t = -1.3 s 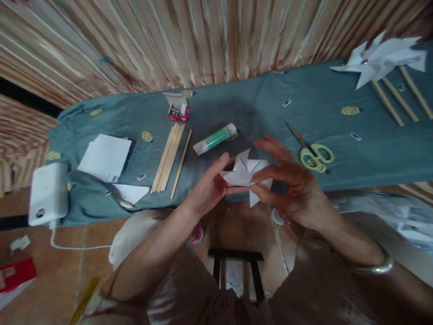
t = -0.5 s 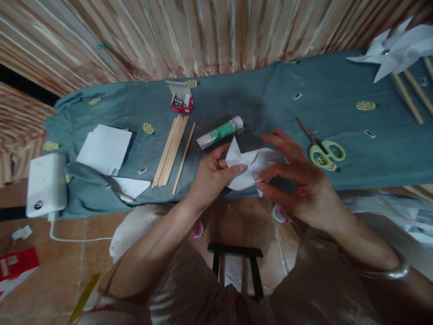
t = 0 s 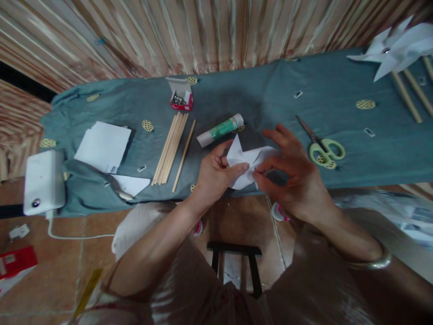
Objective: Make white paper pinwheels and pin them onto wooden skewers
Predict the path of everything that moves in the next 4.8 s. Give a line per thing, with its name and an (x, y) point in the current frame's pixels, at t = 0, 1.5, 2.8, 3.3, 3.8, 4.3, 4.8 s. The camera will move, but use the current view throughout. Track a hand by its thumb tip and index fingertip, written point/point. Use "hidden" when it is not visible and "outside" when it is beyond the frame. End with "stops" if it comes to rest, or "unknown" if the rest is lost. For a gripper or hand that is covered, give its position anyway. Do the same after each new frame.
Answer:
white paper pinwheel: (249, 166) (250, 167) (247, 145) (251, 150) (253, 154) (255, 157) (256, 159)
left hand: (253, 166)/(246, 146) (254, 168)/(241, 141) (250, 148)/(240, 134) (255, 152)/(242, 133) (254, 156)/(244, 133) (259, 160)/(247, 134) (261, 162)/(249, 137)
right hand: (256, 175)/(258, 179) (253, 172)/(257, 178) (275, 148)/(274, 142) (264, 155)/(271, 156) (259, 159)/(271, 158) (255, 162)/(262, 153) (255, 165)/(261, 157)

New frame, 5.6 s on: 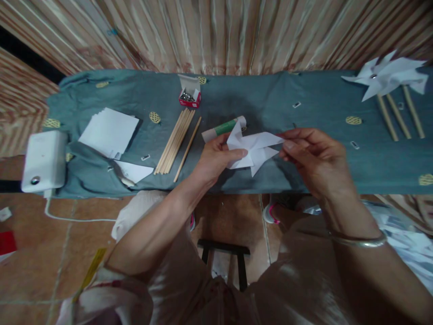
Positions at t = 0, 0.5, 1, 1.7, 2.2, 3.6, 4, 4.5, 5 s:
white paper pinwheel: (250, 150) (252, 154) (256, 162) (257, 165) (258, 164) (258, 165) (258, 165) stops
left hand: (252, 154)/(246, 136) (253, 157)/(249, 141) (258, 166)/(257, 149) (259, 169)/(258, 149) (261, 167)/(256, 149) (263, 168)/(257, 148) (263, 169)/(259, 147) (265, 169)/(259, 149) (260, 165)/(257, 147)
right hand: (281, 144)/(285, 138) (283, 154)/(283, 143) (278, 170)/(272, 165) (268, 173)/(265, 175) (265, 169)/(261, 169) (264, 168)/(268, 171) (263, 167)/(267, 171) (263, 167)/(266, 170) (260, 164)/(264, 167)

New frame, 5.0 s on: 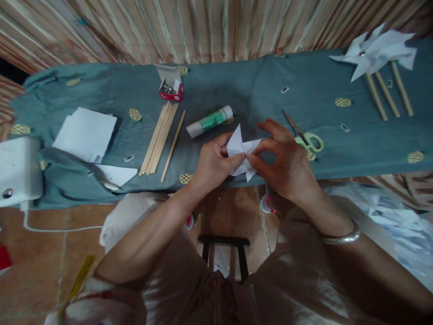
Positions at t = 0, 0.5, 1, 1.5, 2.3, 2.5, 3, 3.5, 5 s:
white paper pinwheel: (244, 154) (234, 141) (222, 141) (215, 139) (211, 139) (210, 140) (210, 144) (209, 145) (184, 120)
left hand: (248, 157)/(245, 138) (237, 143)/(228, 128) (224, 143)/(218, 122) (217, 142)/(213, 120) (212, 145)/(206, 126) (211, 149)/(207, 126) (209, 152)/(209, 125) (210, 150)/(208, 126) (183, 124)/(176, 109)
right hand: (249, 156)/(252, 159) (248, 133)/(261, 105) (224, 141)/(240, 105) (223, 142)/(235, 97) (210, 140)/(217, 121) (209, 141)/(215, 123) (209, 144)/(214, 129) (209, 145)/(214, 130) (221, 109)/(223, 110)

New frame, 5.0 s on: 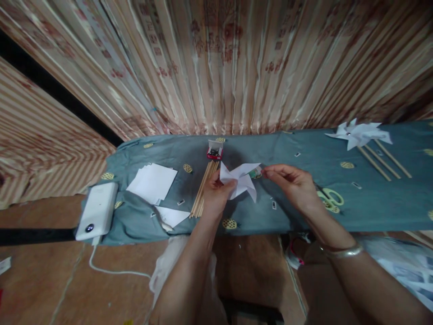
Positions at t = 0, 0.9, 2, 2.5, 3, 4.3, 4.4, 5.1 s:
white paper pinwheel: (239, 178) (199, 161) (201, 162) (203, 162) (204, 162) (248, 172) (252, 172) (261, 176)
left hand: (240, 182)/(231, 170) (200, 164)/(192, 157) (203, 165)/(194, 158) (206, 164)/(197, 157) (206, 164)/(198, 157) (249, 175)/(240, 163) (253, 174)/(243, 163) (262, 178)/(252, 165)
right hand: (265, 172)/(264, 172) (216, 151)/(215, 152) (214, 151)/(215, 152) (214, 150)/(214, 148) unknown

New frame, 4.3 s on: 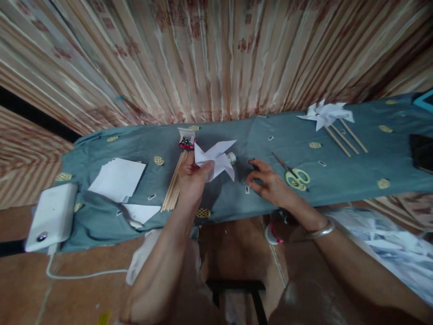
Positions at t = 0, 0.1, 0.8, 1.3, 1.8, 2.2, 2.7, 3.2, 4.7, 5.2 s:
white paper pinwheel: (215, 160) (219, 160) (229, 163) (231, 164) (238, 166) (256, 172) (260, 172) (259, 172) (258, 175) (258, 176)
metal thumbtack: hidden hidden hidden hidden (271, 173) (261, 176) (263, 174) (262, 175) stops
left hand: (215, 163)/(206, 151) (220, 162)/(210, 151) (229, 165)/(221, 153) (231, 166)/(223, 153) (238, 170)/(232, 153) (258, 174)/(253, 160) (264, 175)/(255, 158) (262, 175)/(255, 157) (261, 178)/(253, 153) (263, 179)/(252, 153)
right hand: (250, 183)/(246, 185) (253, 183)/(249, 184) (248, 184)/(245, 186) (258, 186)/(255, 195) (270, 175)/(269, 176) (262, 178)/(263, 179) (266, 176)/(265, 176) (264, 177)/(265, 177) (263, 178)/(267, 184) (264, 179)/(268, 184)

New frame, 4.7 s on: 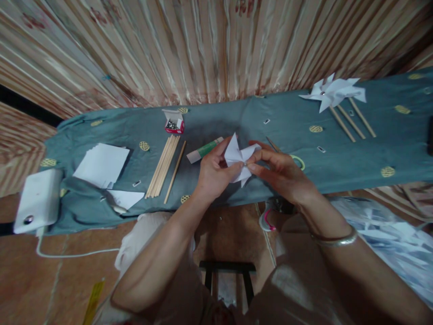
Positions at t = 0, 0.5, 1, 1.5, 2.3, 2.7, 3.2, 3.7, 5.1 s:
white paper pinwheel: (242, 162) (242, 162) (239, 164) (238, 164) (239, 165) (241, 165) (240, 165) (239, 168) (238, 172)
left hand: (245, 165)/(239, 137) (247, 165)/(239, 137) (246, 169)/(241, 139) (246, 167)/(239, 139) (244, 167)/(237, 138) (243, 168)/(240, 150) (243, 167)/(240, 164) (245, 166)/(238, 166) (244, 169)/(235, 172)
right hand: (246, 165)/(251, 171) (247, 165)/(252, 171) (245, 167)/(250, 175) (244, 167)/(248, 173) (242, 166)/(249, 144) (242, 166)/(248, 150) (239, 167)/(244, 159) (238, 167)/(240, 163) (238, 170)/(240, 167)

